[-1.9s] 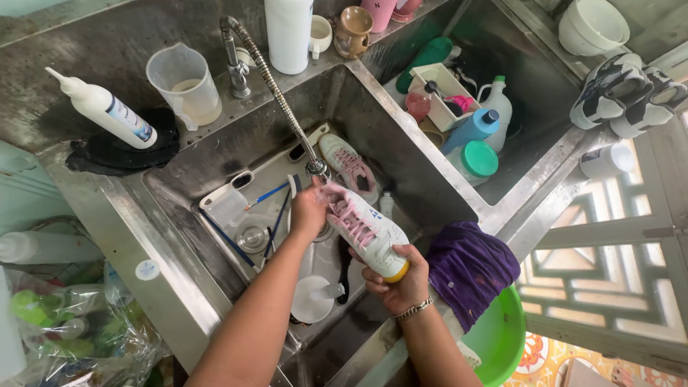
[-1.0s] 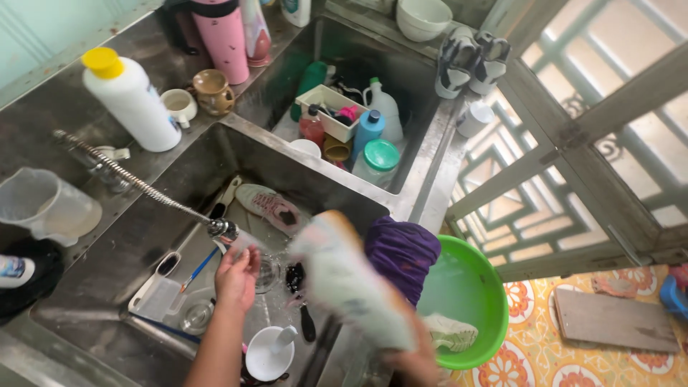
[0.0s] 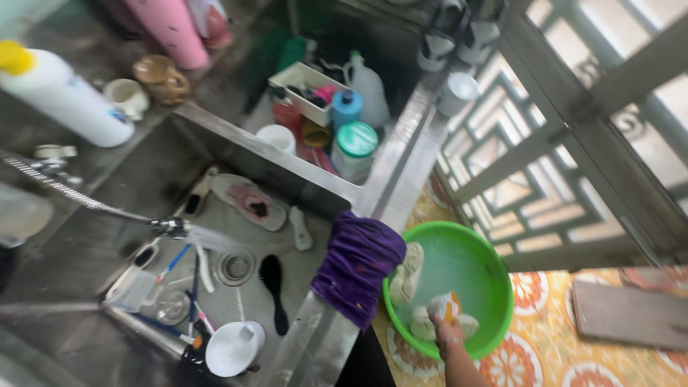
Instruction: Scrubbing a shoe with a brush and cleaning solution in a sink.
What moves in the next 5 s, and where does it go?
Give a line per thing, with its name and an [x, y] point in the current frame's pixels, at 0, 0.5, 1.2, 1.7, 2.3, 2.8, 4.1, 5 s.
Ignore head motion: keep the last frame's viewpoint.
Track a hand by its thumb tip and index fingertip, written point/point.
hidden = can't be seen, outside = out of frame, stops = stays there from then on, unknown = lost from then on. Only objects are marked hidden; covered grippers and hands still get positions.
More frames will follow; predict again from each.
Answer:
white sneaker with pink laces and orange sole: [445, 311] [394, 296] stops
white sneaker with pink laces and orange sole: [248, 201] [248, 201] [248, 201] [239, 198] [228, 193] [243, 212] [173, 338] outside
small faucet handle: [54, 153] [54, 153] [54, 153] [23, 153] outside outside outside hidden
right hand: [431, 313]/[444, 315] [423, 243]/[413, 234] [180, 202]/[171, 199] [11, 167]/[11, 157] [203, 211]/[217, 194] [221, 213]/[224, 197] outside outside

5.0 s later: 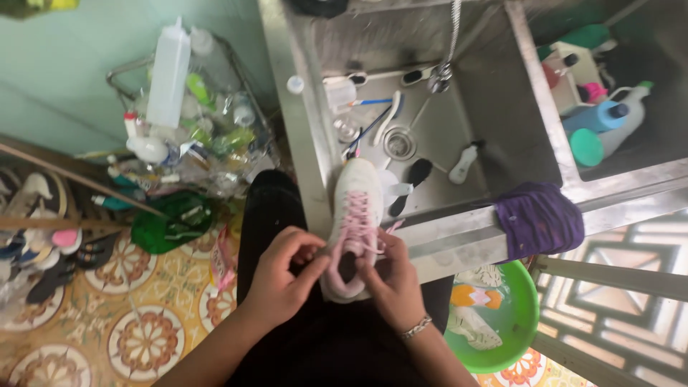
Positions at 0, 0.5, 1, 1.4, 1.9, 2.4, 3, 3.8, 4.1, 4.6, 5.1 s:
white sneaker with pink laces and orange sole: [355, 228] [350, 222] [339, 223] [324, 236] [324, 236] [321, 234] [327, 232] [324, 233] [327, 237] [334, 227] [336, 221]
left hand: [324, 257]/[319, 244] [362, 272]/[346, 265] [349, 271]/[335, 274] [303, 277]/[300, 264] [304, 307]/[300, 304] [321, 256]/[332, 248] [334, 263]/[332, 255] [324, 253]/[327, 253] [300, 241]/[301, 246] [309, 260]/[322, 213] [292, 232]/[279, 217]
right hand: [360, 263]/[374, 231] [377, 263]/[377, 259] [356, 274]/[360, 268] [374, 271]/[375, 272] [379, 283]/[375, 291] [358, 246]/[354, 232] [349, 262]/[350, 230] [343, 269]/[340, 264] [379, 257]/[384, 260] [395, 199]/[398, 196] [373, 201]/[377, 195]

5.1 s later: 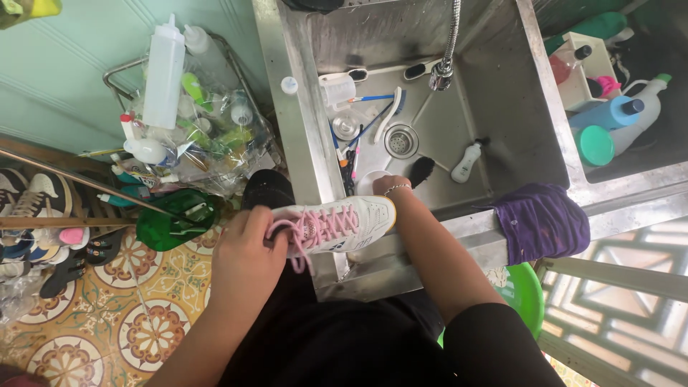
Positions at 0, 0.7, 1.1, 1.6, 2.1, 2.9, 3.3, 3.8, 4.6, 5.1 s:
white sneaker with pink laces and orange sole: [328, 226] [340, 226] [333, 234] [326, 249] [353, 223] [367, 239] [369, 239] [367, 243] [367, 240] [364, 237]
white scrub brush with dark bristles: [400, 183] [419, 170] [424, 183] [433, 206] [463, 206] [412, 237] [422, 234] [451, 222] [438, 234] [397, 260]
left hand: [285, 234]/[271, 219] [317, 241]/[314, 252] [316, 237]/[330, 237] [319, 268]/[329, 253] [369, 260]/[366, 240] [384, 285]/[379, 268] [385, 288]/[382, 261] [386, 295]/[382, 265] [384, 298]/[384, 261] [375, 300]/[374, 273]
right hand: [376, 197]/[381, 191] [416, 191]/[421, 197] [381, 214]/[388, 210] [378, 234]/[387, 213] [444, 233]/[465, 199] [399, 267]/[404, 243] [406, 264]/[411, 240] [426, 252]/[434, 235] [409, 261]/[418, 237] [385, 280]/[391, 256]

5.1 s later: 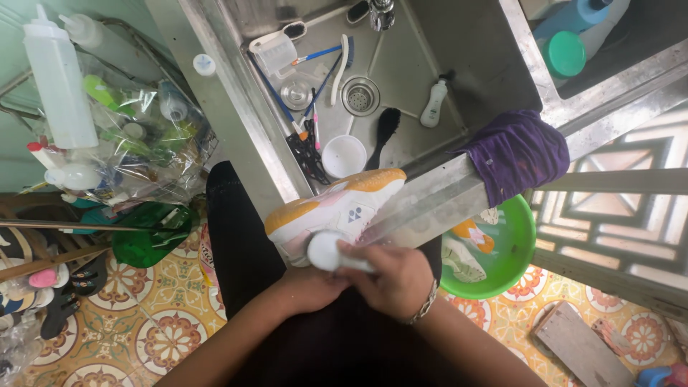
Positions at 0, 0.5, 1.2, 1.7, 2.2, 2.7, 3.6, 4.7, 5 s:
white sneaker with pink laces and orange sole: [331, 214] [330, 217] [332, 227] [327, 245] [322, 237] [319, 235] [321, 237] [314, 229] [312, 231]
white scrub brush with dark bristles: [335, 254] [406, 196] [399, 207] [411, 196] [376, 215] [363, 212] [355, 215] [364, 222] [357, 232]
left hand: [357, 276]/[351, 247] [358, 280]/[352, 235] [356, 294]/[355, 231] [325, 295]/[335, 240] [298, 255]/[327, 230] [309, 262]/[328, 228] [328, 279]/[331, 229] [318, 256]/[328, 217] [318, 255]/[326, 216]
right hand: [355, 259]/[354, 233] [394, 222]/[405, 202] [398, 225]/[411, 207] [400, 218]/[411, 199] [377, 229]/[388, 207] [371, 227]/[383, 204] [370, 229]/[382, 204] [375, 235]/[384, 212] [370, 240]/[380, 216]

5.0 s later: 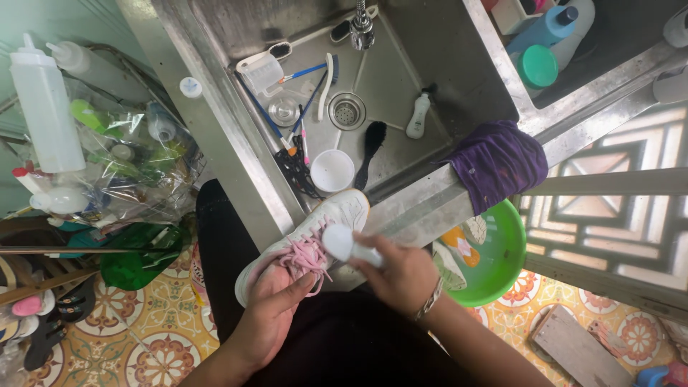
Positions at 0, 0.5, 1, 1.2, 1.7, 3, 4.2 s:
white sneaker with pink laces and orange sole: [302, 247] [266, 215] [271, 219] [274, 221] [316, 214] [355, 229] [359, 229]
white scrub brush with dark bristles: [347, 245] [332, 166] [336, 162] [350, 152] [330, 235] [401, 221] [421, 221]
left hand: [308, 272]/[316, 231] [267, 250]/[269, 215] [261, 240]/[267, 218] [248, 246]/[263, 223] [285, 227]/[303, 216] [350, 239]/[360, 223] [351, 237]/[361, 224]
right hand: [361, 253]/[370, 228] [350, 176]/[351, 173] [339, 174]/[343, 159] [365, 177]/[356, 142] [340, 259]/[338, 226] [406, 236]/[414, 217] [420, 241]/[432, 220]

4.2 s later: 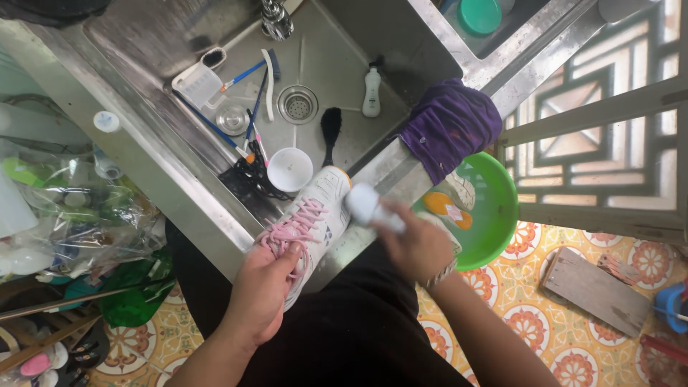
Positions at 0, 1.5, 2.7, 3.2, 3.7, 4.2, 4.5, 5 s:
white sneaker with pink laces and orange sole: [305, 231] [306, 228] [306, 230] [307, 230] [310, 232] [309, 235] [300, 233] [233, 227]
white scrub brush with dark bristles: [372, 207] [348, 235] [357, 215] [369, 194] [386, 200] [358, 261] [352, 293] [321, 164]
left hand: [295, 241]/[309, 225] [297, 243]/[305, 224] [299, 242]/[308, 224] [297, 243]/[308, 226] [295, 244]/[308, 229] [291, 238]/[305, 226] [278, 235]/[296, 226] [186, 241]/[205, 224]
right hand: [375, 227]/[383, 204] [361, 254]/[360, 228] [372, 231]/[372, 205] [373, 214]/[383, 192] [390, 219]/[401, 198] [368, 271]/[355, 229] [362, 310]/[348, 295] [337, 187]/[332, 155]

